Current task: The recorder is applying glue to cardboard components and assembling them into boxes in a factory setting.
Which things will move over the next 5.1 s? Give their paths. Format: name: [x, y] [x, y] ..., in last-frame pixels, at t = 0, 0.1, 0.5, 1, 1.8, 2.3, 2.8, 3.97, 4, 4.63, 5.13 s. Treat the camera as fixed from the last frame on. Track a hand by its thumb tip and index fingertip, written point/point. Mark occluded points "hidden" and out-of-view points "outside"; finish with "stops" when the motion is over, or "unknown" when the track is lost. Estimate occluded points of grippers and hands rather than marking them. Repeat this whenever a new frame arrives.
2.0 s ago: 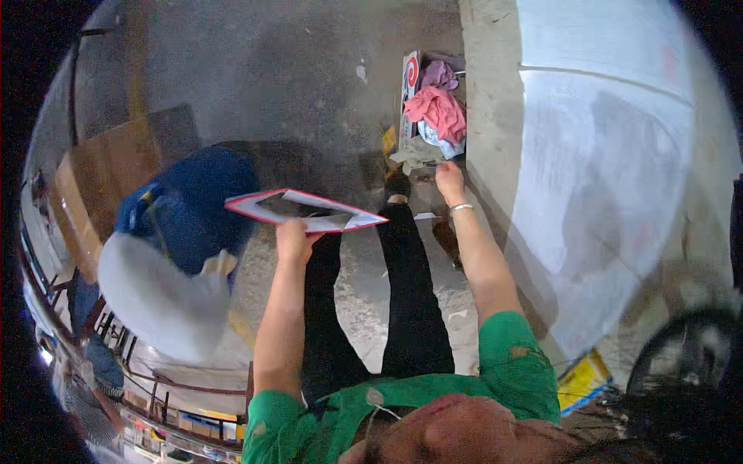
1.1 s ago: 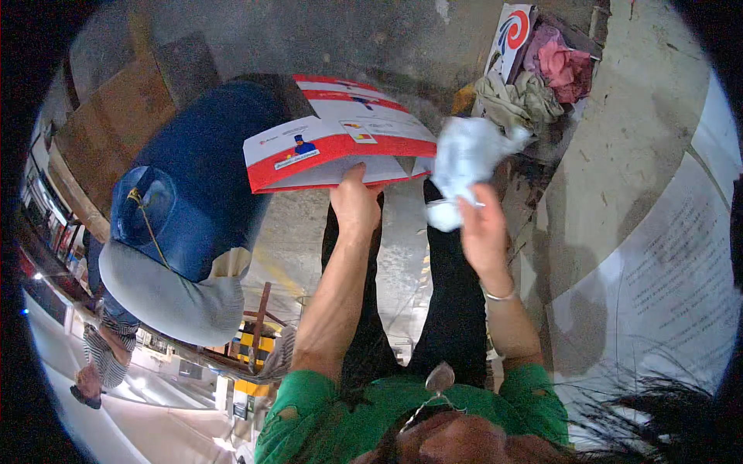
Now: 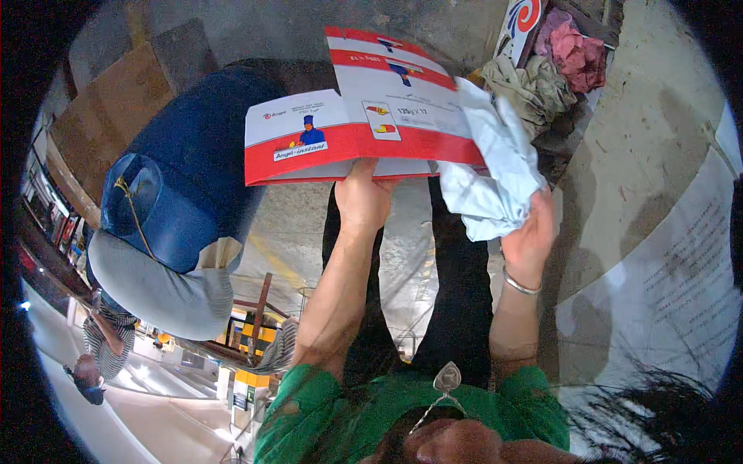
red and white printed cardboard box: [366, 116] [370, 122] [373, 143] [336, 234] outside outside outside outside outside outside outside
pale blue rag: [493, 165] [513, 181] [532, 198] [577, 230] [608, 345] [664, 330] [650, 269] outside outside [441, 22] [441, 22]
left hand: [371, 148]/[369, 131] [369, 152]/[368, 132] [364, 165]/[362, 141] [326, 224]/[349, 192] unknown
right hand: [537, 196]/[528, 170] [546, 203]/[539, 176] [572, 208]/[568, 193] [619, 313]/[626, 299] outside unknown

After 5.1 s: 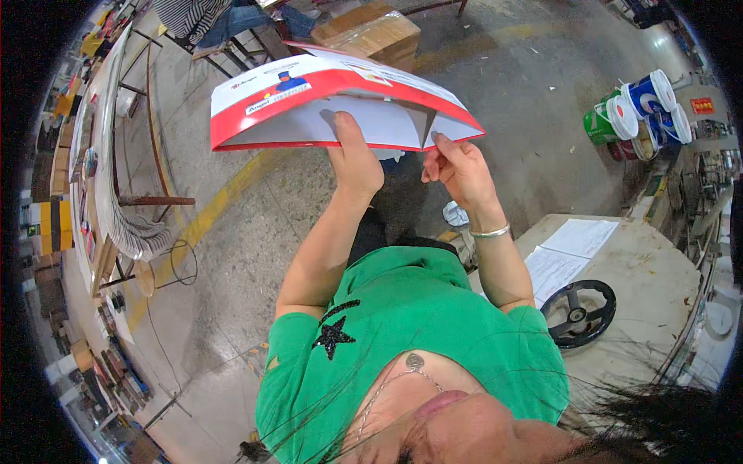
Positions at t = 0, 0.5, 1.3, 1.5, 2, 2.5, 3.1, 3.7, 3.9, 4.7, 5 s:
red and white printed cardboard box: [346, 102] [396, 101] [422, 151] [398, 179] [385, 191] [400, 195] [399, 208] [267, 227] [256, 238] [261, 225] [252, 226]
pale blue rag: [455, 213] [455, 213] [455, 213] [455, 213] [458, 202] [464, 261] hidden hidden hidden hidden hidden
left hand: [325, 110]/[341, 86] [358, 114]/[369, 93] [412, 165]/[410, 154] [392, 196]/[389, 185] [381, 198]/[374, 194] [389, 181]/[387, 187] [379, 204]/[387, 189] [263, 244]/[261, 224] [247, 252]/[250, 232] [259, 228]/[261, 219] [254, 228]/[255, 220]
right hand: [448, 137]/[430, 151] [466, 156]/[451, 163] [424, 208]/[419, 207] [427, 235]/[419, 237] [446, 205]/[442, 210] [440, 267]/[437, 273] [448, 220]/[447, 205] [318, 202]/[310, 191] [289, 209]/[282, 197] [287, 213]/[293, 215] [278, 229]/[268, 216]

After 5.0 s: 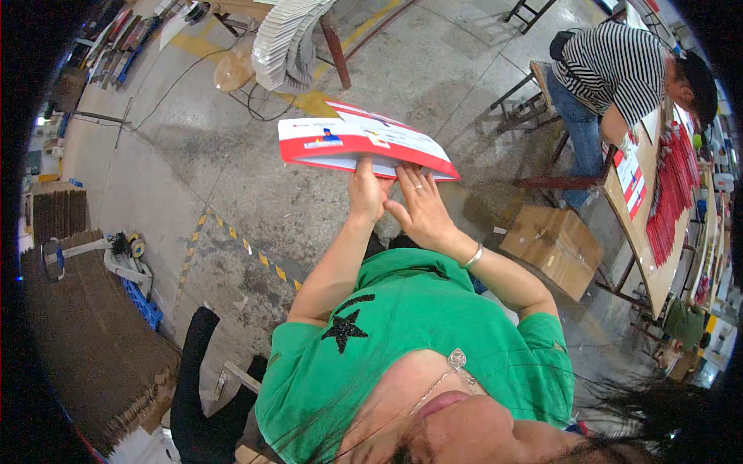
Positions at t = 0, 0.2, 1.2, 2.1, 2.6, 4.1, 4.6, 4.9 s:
red and white printed cardboard box: [367, 142] [370, 146] [390, 138] [413, 149] [419, 146] [558, 317] [614, 356] [632, 354]
left hand: [364, 149]/[377, 139] [369, 146]/[380, 138] [362, 120]/[376, 106] [441, 190]/[438, 175] [424, 166]/[421, 156] [575, 308]/[561, 307] [627, 350]/[619, 347] [641, 351]/[635, 348]
right hand: [389, 203]/[402, 167] [386, 192]/[402, 156] [537, 195]/[516, 145] [548, 172]/[523, 137] [541, 179]/[512, 152] [485, 379]/[486, 371] [457, 386]/[452, 384] [506, 393]/[500, 393]

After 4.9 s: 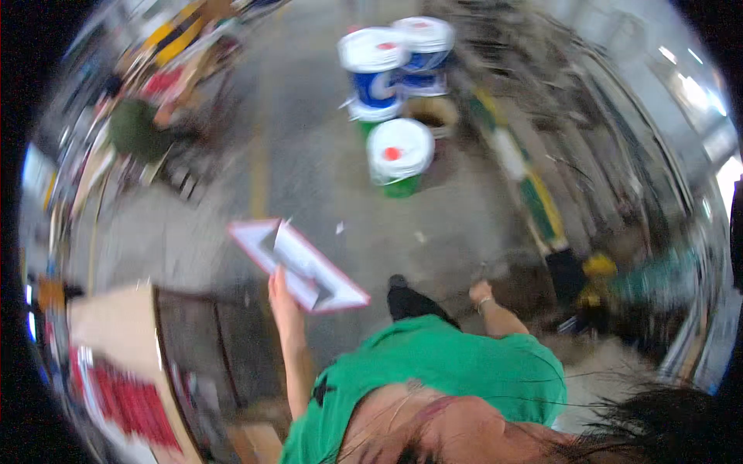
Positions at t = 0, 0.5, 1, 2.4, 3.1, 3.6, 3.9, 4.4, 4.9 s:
red and white printed cardboard box: [297, 266] [245, 109] [245, 27] outside outside outside outside outside outside
left hand: [279, 266]/[287, 262] [232, 113]/[245, 110] [265, 29]/[250, 24] outside outside outside outside outside outside
right hand: [472, 290]/[475, 292] [363, 139]/[365, 143] [372, 133]/[376, 139] outside outside [401, 3]/[406, 6] [423, 13]/[427, 16] [420, 19]/[422, 21] outside

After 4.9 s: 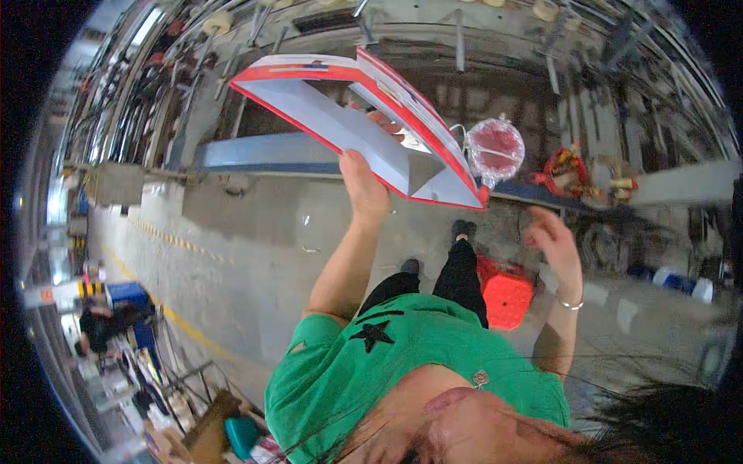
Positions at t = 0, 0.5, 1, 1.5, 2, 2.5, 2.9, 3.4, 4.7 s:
red and white printed cardboard box: [362, 128] [448, 217] [518, 425] outside outside outside outside outside [649, 448]
left hand: [341, 150]/[357, 106] [413, 278]/[456, 189] [483, 443]/[540, 397] outside outside outside outside outside [649, 454]/[649, 443]
right hand: [539, 227]/[533, 219] [448, 321]/[452, 286] [459, 448]/[477, 436] outside outside outside outside outside [641, 457]/[646, 453]

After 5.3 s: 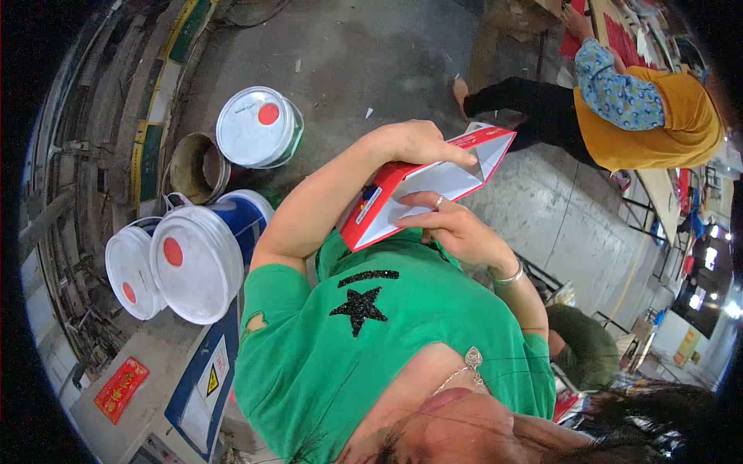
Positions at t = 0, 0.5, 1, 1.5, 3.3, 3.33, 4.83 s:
red and white printed cardboard box: [424, 186] [420, 51] [468, 19] outside outside outside outside
left hand: [471, 164]/[432, 161] [462, 23]/[426, 42] outside/[475, 18] outside outside outside outside
right hand: [437, 225]/[405, 225] [433, 74]/[409, 77] [495, 7]/[475, 3] outside outside outside outside

